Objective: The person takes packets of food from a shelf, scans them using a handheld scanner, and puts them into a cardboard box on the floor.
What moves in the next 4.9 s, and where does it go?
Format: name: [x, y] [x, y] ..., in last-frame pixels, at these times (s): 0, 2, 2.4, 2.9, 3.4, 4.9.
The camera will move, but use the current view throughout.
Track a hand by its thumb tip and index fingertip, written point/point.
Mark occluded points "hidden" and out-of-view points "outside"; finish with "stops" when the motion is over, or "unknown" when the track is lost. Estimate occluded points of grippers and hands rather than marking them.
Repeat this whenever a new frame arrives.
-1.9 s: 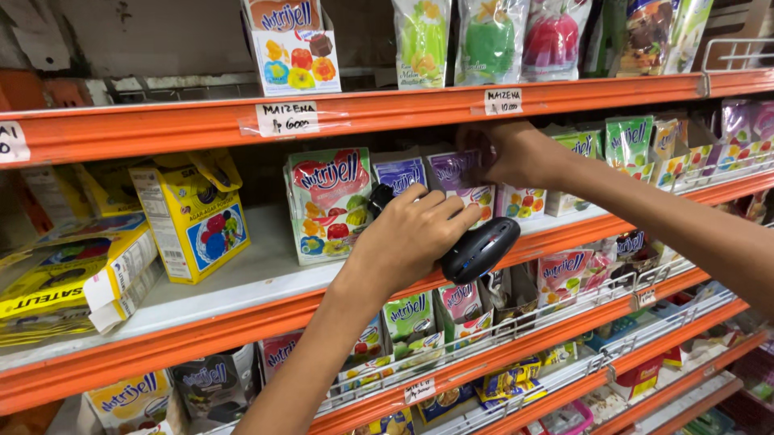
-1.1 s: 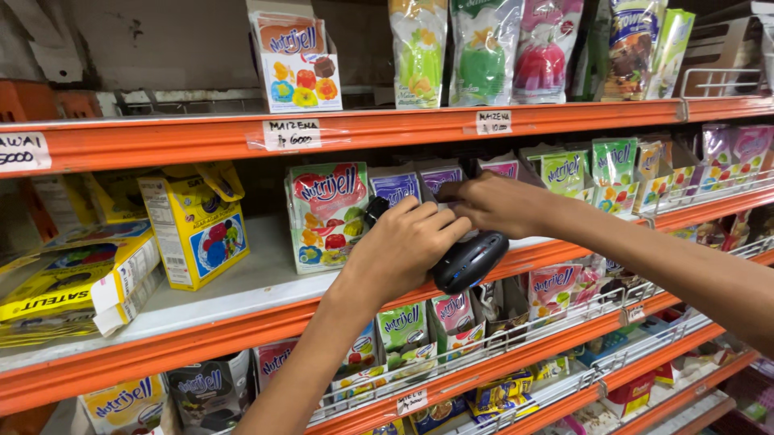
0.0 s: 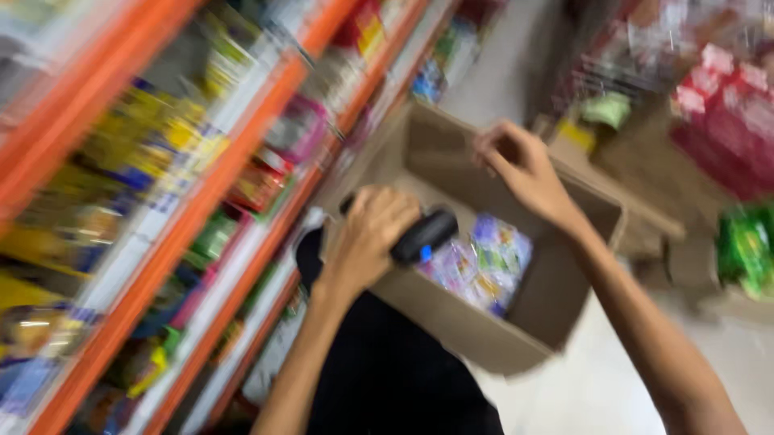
black handheld barcode scanner: [417, 234] hidden outside outside [252, 392] [274, 398]
purple Nutrijell packet: hidden [369, 365] [179, 354] [238, 395] [260, 337] [264, 349]
right hand: [483, 152]/[483, 152] [374, 329]/[370, 291] [197, 361]/[192, 337] [254, 349]/[248, 349] [261, 332]/[258, 323] [268, 335]/[259, 334]

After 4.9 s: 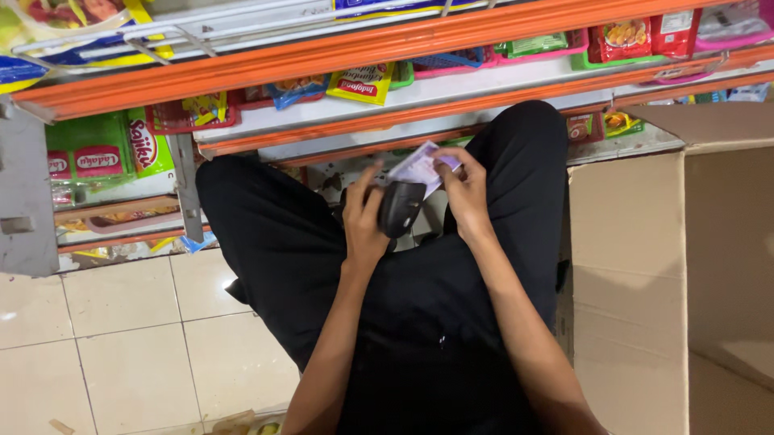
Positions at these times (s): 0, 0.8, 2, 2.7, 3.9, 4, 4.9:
black handheld barcode scanner: [399, 208] [352, 182] hidden hidden hidden outside [749, 247]
left hand: [395, 202]/[387, 189] [393, 183]/[378, 180] unknown

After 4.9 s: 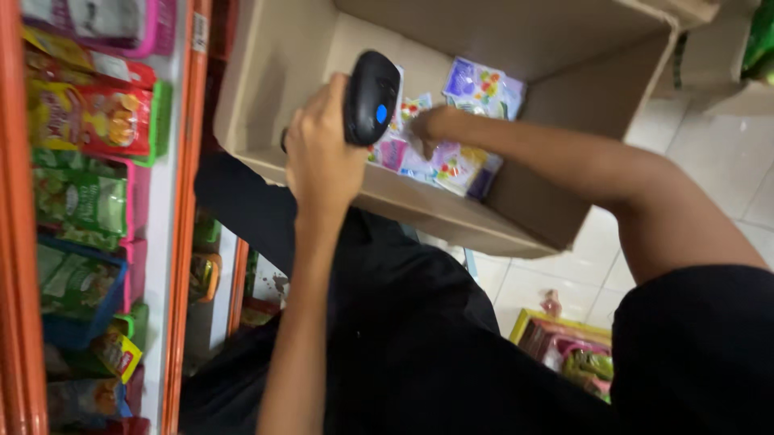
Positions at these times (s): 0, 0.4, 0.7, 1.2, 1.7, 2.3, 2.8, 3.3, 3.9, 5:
black handheld barcode scanner: [369, 100] [355, 97] [252, 143] [293, 309] [223, 434] [218, 424] [218, 431] [216, 415] [248, 375] [222, 404]
purple Nutrijell packet: hidden hidden [358, 84] [312, 174] [217, 411] [217, 383] [202, 384] [207, 366] [202, 327] [221, 356]
left hand: [366, 123]/[348, 90] [359, 112]/[334, 84] [308, 127]/[310, 124] [323, 285]/[283, 275] [273, 413]/[219, 399] [223, 400]/[214, 398] [219, 412]/[217, 412] [229, 388]/[226, 396] [260, 376]/[239, 370] [229, 380]/[225, 390]
right hand: [430, 155]/[420, 135] [431, 110]/[431, 109] [395, 90]/[386, 96] [350, 169]/[316, 151] [195, 402]/[168, 411] [227, 374]/[225, 365] [206, 351]/[208, 347] [203, 354]/[203, 348] [205, 326]/[200, 320] [209, 329]/[207, 331]

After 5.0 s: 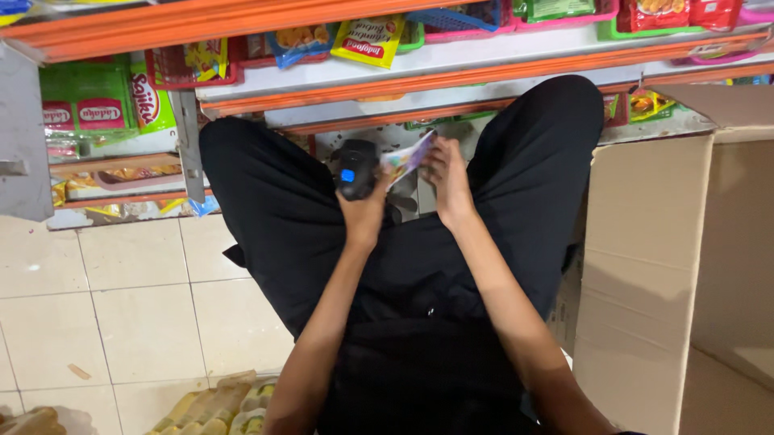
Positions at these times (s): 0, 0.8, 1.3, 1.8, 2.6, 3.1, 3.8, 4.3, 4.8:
black handheld barcode scanner: [356, 170] [519, 216] outside outside hidden hidden hidden hidden hidden
purple Nutrijell packet: [408, 158] [612, 287] outside outside hidden hidden hidden hidden hidden
left hand: [387, 172]/[366, 169] [565, 254]/[554, 240] outside outside unknown
right hand: [442, 143]/[427, 139] [627, 292]/[604, 258] outside outside unknown

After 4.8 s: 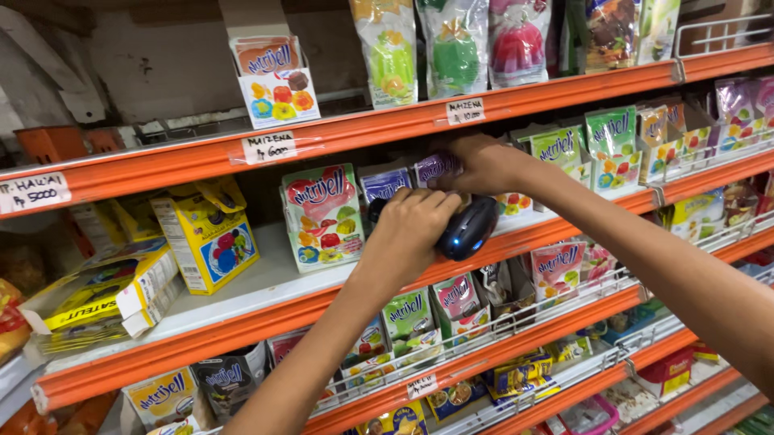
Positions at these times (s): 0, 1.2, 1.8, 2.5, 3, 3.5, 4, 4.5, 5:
black handheld barcode scanner: [463, 227] [466, 229] [479, 245] outside outside outside outside outside outside
left hand: [435, 234]/[456, 206] [434, 227]/[457, 207] [453, 226]/[472, 213] unknown
right hand: [436, 187]/[429, 152] [448, 183]/[434, 181] [598, 287]/[564, 247] outside outside outside outside outside outside

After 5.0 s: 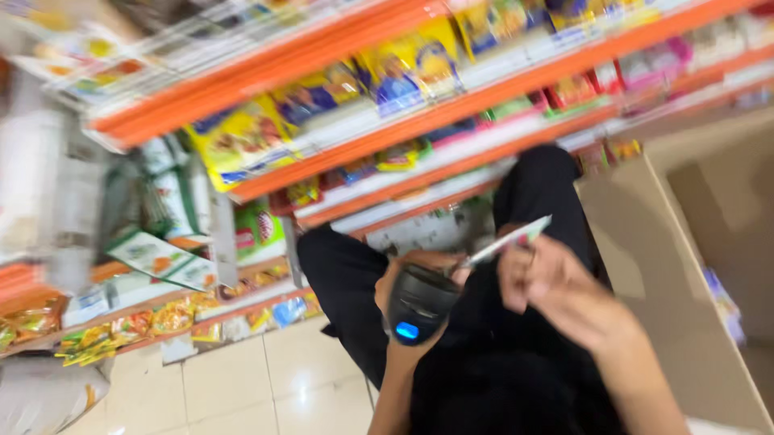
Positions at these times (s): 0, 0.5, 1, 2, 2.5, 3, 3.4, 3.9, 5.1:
black handheld barcode scanner: [421, 304] [355, 242] [379, 243] [535, 19] outside outside outside [654, 210] [681, 205]
pink and green Nutrijell packet: [505, 242] [389, 237] [466, 239] outside outside outside outside outside hidden
left hand: [465, 271]/[448, 264] [402, 250]/[392, 254] [428, 254]/[406, 247] [498, 33]/outside outside outside outside [650, 180]/[664, 168] [707, 242]/[709, 234]
right hand: [534, 290]/[503, 245] [512, 294]/[496, 244] [470, 257]/[455, 249] outside outside outside outside outside [654, 275]/[648, 275]

